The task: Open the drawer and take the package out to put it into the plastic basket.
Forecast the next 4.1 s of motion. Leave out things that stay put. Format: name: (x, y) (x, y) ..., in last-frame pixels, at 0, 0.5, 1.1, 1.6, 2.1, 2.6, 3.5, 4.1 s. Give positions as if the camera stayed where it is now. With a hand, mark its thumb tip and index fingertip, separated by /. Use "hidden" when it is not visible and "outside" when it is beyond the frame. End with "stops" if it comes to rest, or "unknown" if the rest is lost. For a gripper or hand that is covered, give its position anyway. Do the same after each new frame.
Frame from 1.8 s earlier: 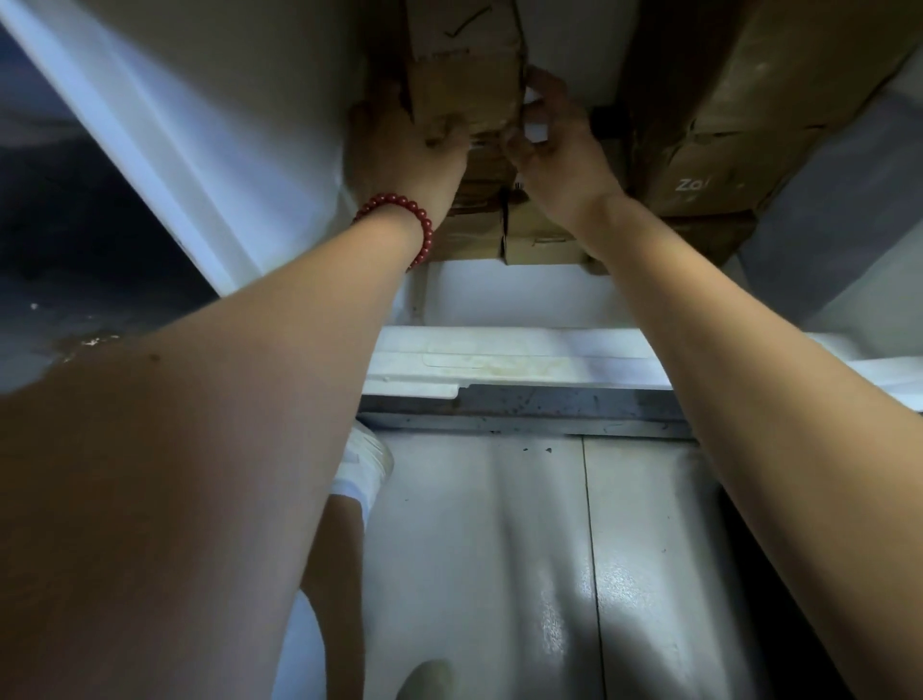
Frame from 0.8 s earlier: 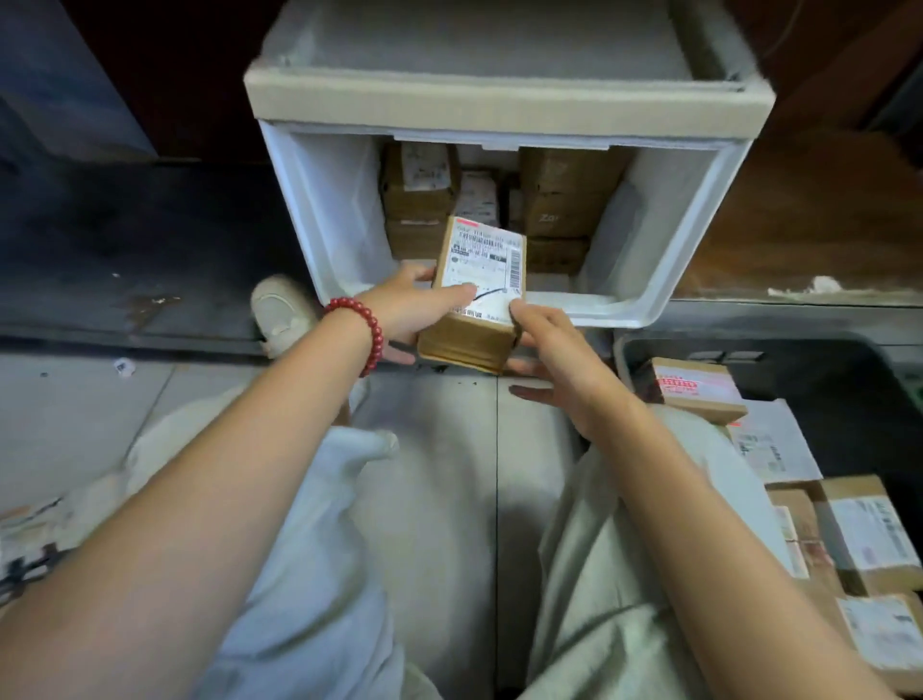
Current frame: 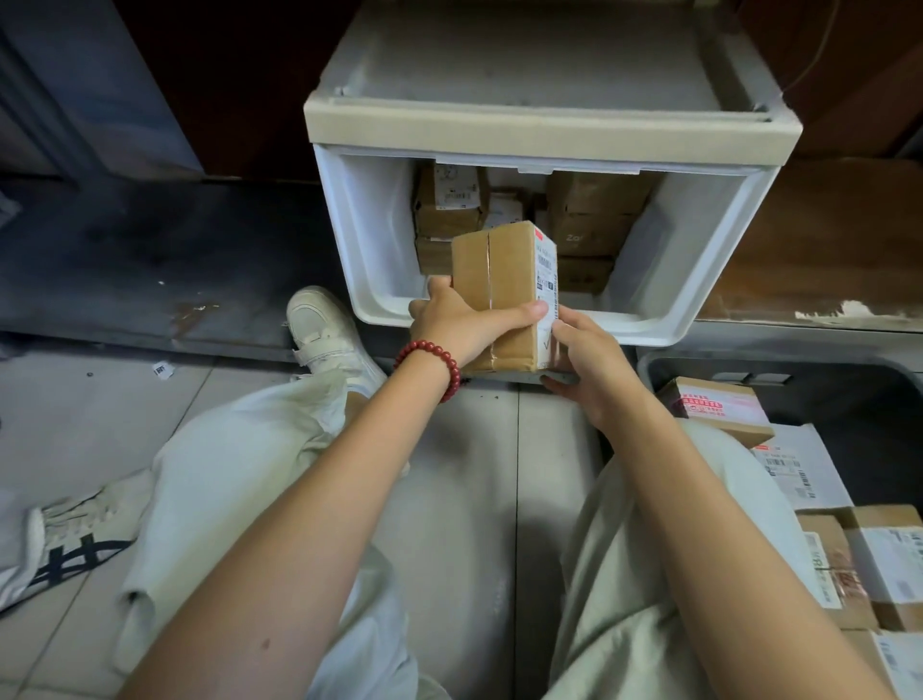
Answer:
small cardboard box with check-marked label: (503, 297) (526, 306) (551, 306) (835, 366) outside (876, 442) (863, 432) (834, 445)
left hand: (551, 302)/(461, 280) (494, 231)/(485, 287) (568, 300)/(519, 253) (828, 362)/(777, 319) outside/(901, 356) (874, 435)/(857, 387) (802, 396)/(803, 363) (541, 270)/(537, 236)
right hand: (555, 327)/(540, 306) (567, 299)/(544, 298) (560, 281)/(553, 309) (869, 364)/(826, 374) outside (906, 466)/outside (842, 432)/(865, 414) (624, 289)/(633, 263)

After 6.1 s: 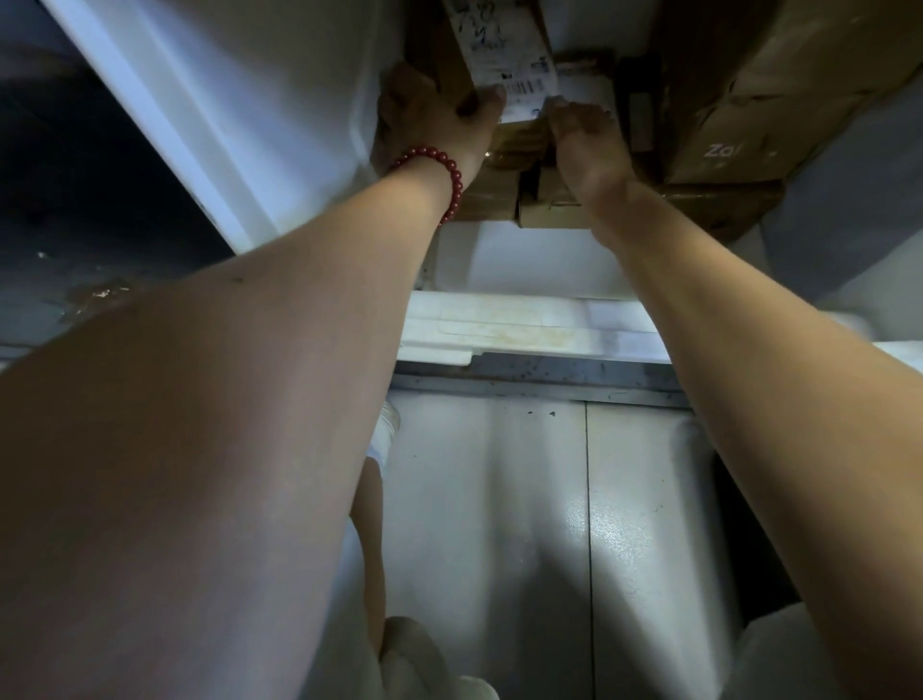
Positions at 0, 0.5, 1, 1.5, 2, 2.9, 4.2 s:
wrinkled taped cardboard box with handwritten label: (490, 72) (515, 147) (600, 206) (616, 306) (638, 272) (631, 316) outside
left hand: (496, 84)/(420, 87) (515, 107)/(448, 137) (798, 233)/(590, 244) (788, 461)/(662, 435) unknown
right hand: (555, 102)/(545, 115) (557, 111)/(594, 120) (829, 272)/(772, 280) outside/(812, 420) outside/(898, 365) outside/(867, 288) outside

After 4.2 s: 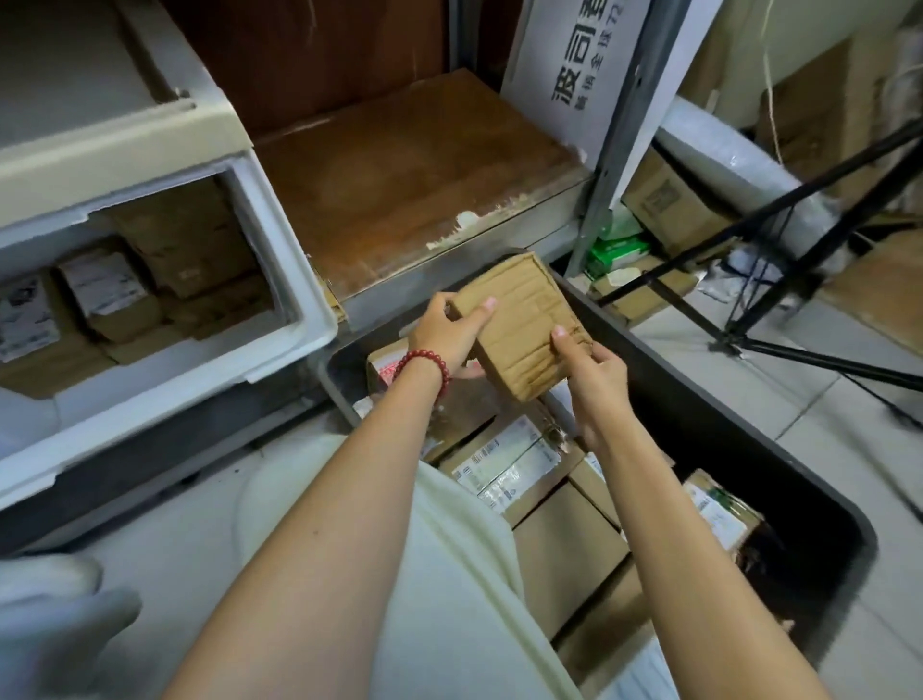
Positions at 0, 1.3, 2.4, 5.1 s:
left hand: (494, 301)/(475, 309) (460, 342)/(443, 307) (11, 410)/outside unknown
right hand: (550, 336)/(562, 340) (499, 329)/(532, 308) (82, 401)/(110, 345) unknown

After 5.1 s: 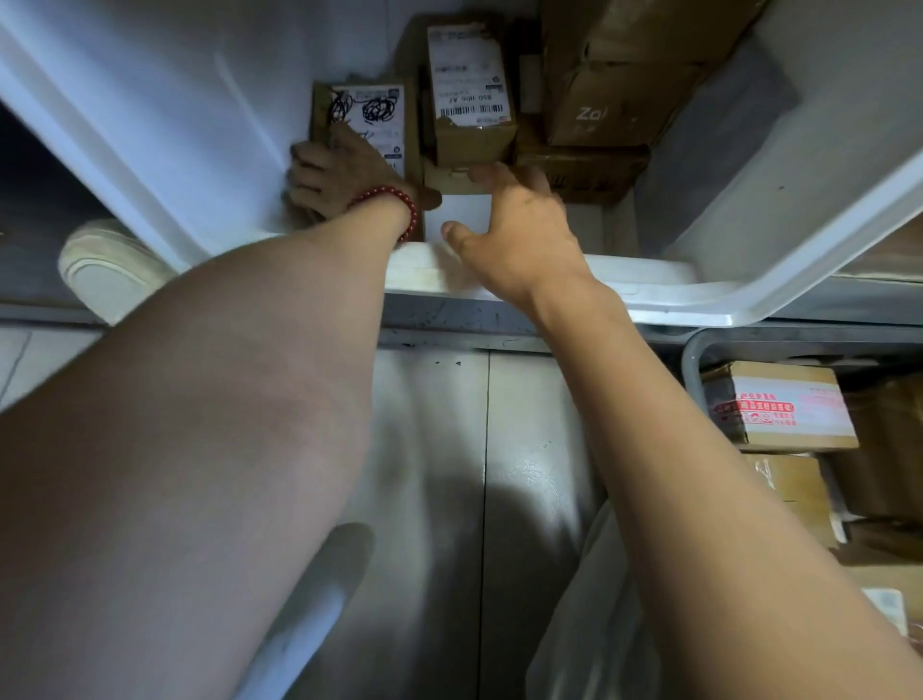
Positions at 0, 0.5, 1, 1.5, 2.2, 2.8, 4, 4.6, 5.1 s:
cardboard box with black-scribbled label: hidden hidden (329, 124) (324, 252) (334, 465) (322, 481) (346, 553) hidden hidden

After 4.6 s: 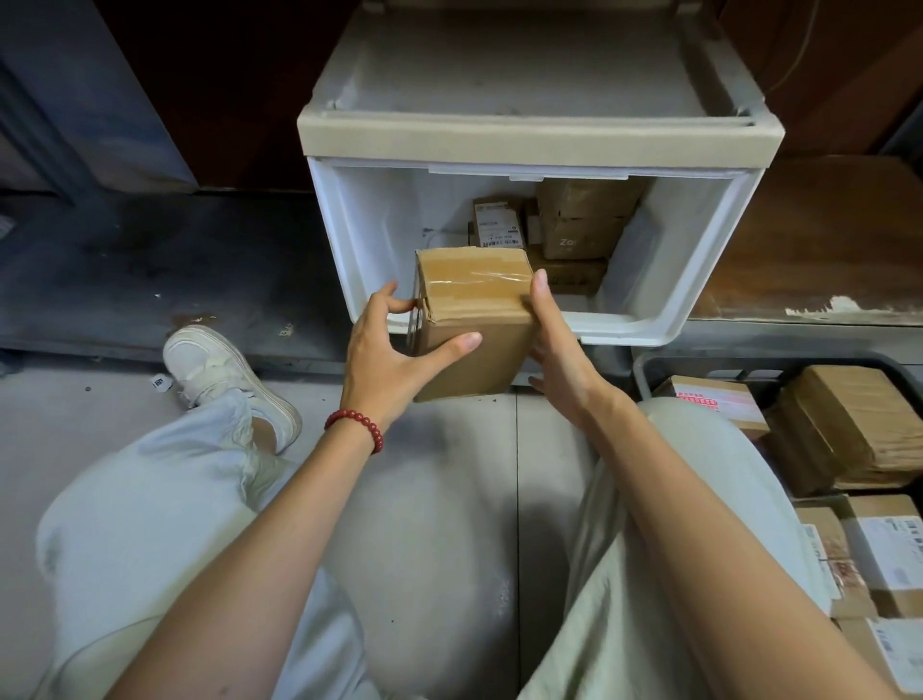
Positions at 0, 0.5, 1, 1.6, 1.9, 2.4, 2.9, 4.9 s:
cardboard box with black-scribbled label: (470, 318) (514, 284) (916, 285) outside outside outside outside hidden
left hand: (471, 334)/(420, 304) (482, 264)/(431, 255) (789, 274)/(712, 248) outside outside/(916, 561) (890, 520)/(887, 457) (619, 332)/(593, 282) unknown
right hand: (537, 272)/(512, 288) (536, 287)/(539, 294) (842, 310)/(808, 317) outside outside outside (676, 339)/(711, 305) unknown

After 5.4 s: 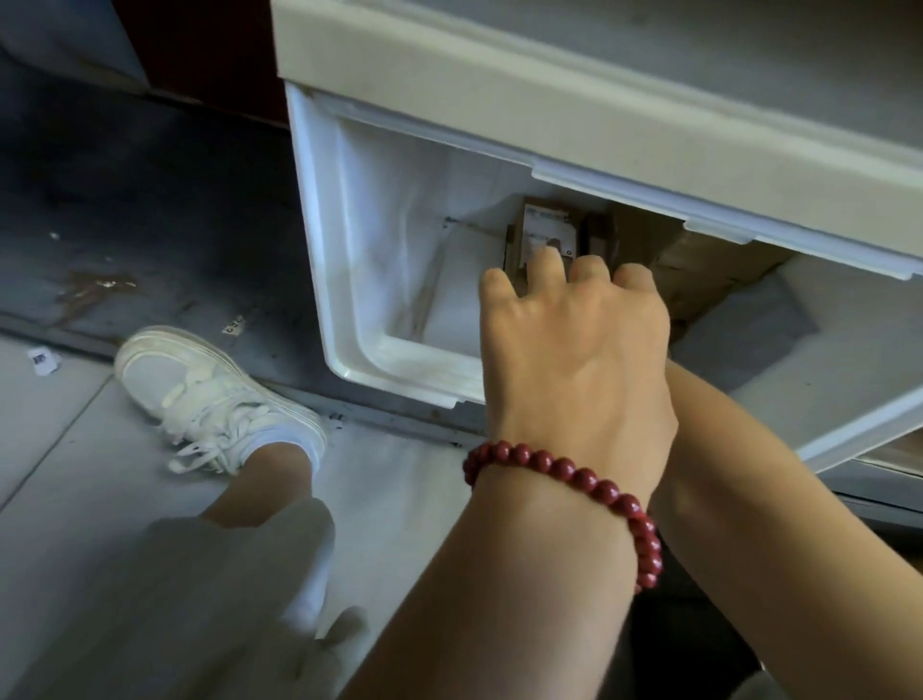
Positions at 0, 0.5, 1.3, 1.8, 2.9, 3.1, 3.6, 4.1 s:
slim cardboard box with white barcode label: hidden hidden (613, 432) (597, 410) (593, 372) (617, 375) (607, 388) (600, 394)

